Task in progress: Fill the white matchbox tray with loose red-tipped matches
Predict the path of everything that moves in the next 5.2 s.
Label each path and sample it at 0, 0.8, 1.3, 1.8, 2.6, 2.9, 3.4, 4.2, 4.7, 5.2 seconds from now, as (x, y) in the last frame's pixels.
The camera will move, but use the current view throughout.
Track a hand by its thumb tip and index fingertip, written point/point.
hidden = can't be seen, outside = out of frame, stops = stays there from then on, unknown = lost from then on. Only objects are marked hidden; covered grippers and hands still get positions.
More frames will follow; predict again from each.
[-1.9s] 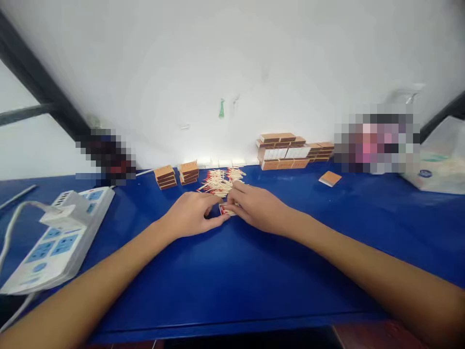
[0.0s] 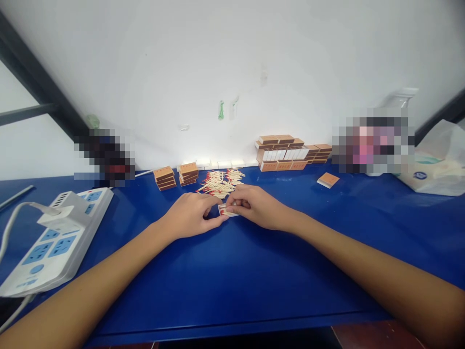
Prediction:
right hand: (229, 209)/(228, 212) (230, 208)/(233, 213) (232, 207)/(233, 210) (230, 209)/(232, 211) (236, 191)/(242, 195) (243, 188)/(246, 188) (240, 186)/(242, 184) (240, 183)/(244, 183) (243, 185)/(247, 185) (245, 184)/(250, 186)

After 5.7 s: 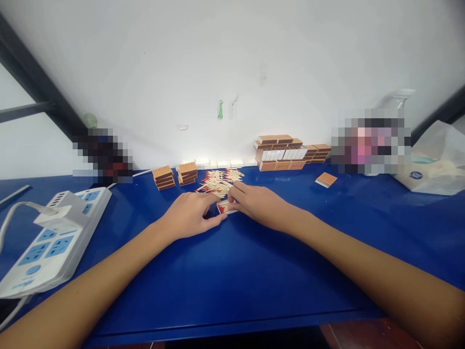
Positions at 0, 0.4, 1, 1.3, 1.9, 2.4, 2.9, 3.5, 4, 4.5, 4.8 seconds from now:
small bunch of red-tipped matches: hidden hidden hidden hidden (232, 183) (233, 184) (226, 204) stops
right hand: (230, 206)/(234, 203) (234, 204)/(237, 207) (232, 186)/(235, 186) (231, 184)/(234, 186) (233, 186)/(237, 187) (239, 184)/(244, 187) (231, 206)/(233, 207) (238, 203)/(244, 206) (237, 202)/(238, 205) (234, 205)/(234, 202) (237, 204)/(241, 206)

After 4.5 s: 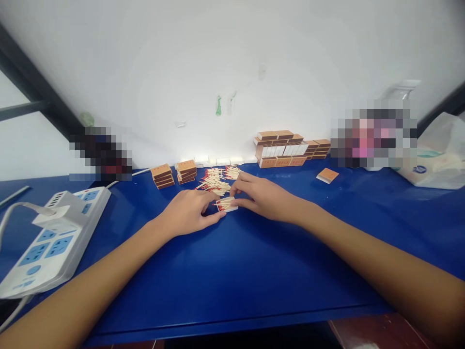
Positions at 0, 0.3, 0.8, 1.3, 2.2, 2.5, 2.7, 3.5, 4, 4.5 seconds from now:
right hand: (233, 203)/(233, 199) (237, 201)/(240, 203) (235, 202)/(238, 205) (238, 198)/(235, 197) (226, 204)/(229, 205) (223, 207)/(224, 209) (224, 205)/(225, 208) (230, 204)/(232, 205) (228, 207)/(227, 206) (226, 207)/(226, 208)

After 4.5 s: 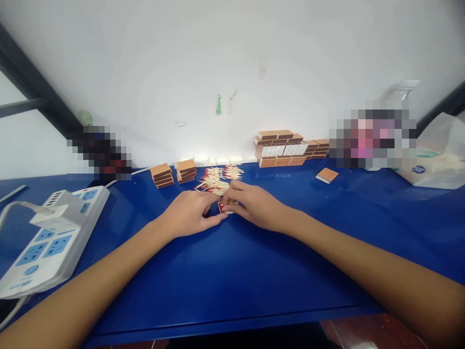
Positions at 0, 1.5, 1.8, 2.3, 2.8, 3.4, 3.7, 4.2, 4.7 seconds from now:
red-tipped match: hidden (238, 178) (226, 199) (226, 203) hidden hidden hidden hidden hidden
red-tipped match: hidden hidden hidden hidden hidden (238, 187) (235, 185) (226, 201) hidden
left hand: (225, 216)/(217, 212) (223, 211)/(221, 201) stops
right hand: (226, 207)/(226, 208) (244, 178)/(247, 181) (232, 197)/(236, 201) (233, 200)/(231, 203) (237, 189)/(237, 192) (243, 186)/(247, 188) (241, 184)/(245, 187) (232, 202)/(235, 205) (233, 205)/(234, 206)

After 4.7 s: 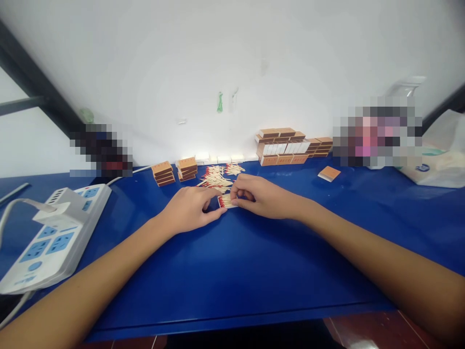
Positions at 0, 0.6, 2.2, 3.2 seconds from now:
brown matchbox sleeve: (329, 174) (329, 174) hidden (268, 190)
red-tipped match: hidden (246, 192) (241, 180) (241, 180)
right hand: (235, 202)/(235, 203) (248, 190)/(247, 189) unknown

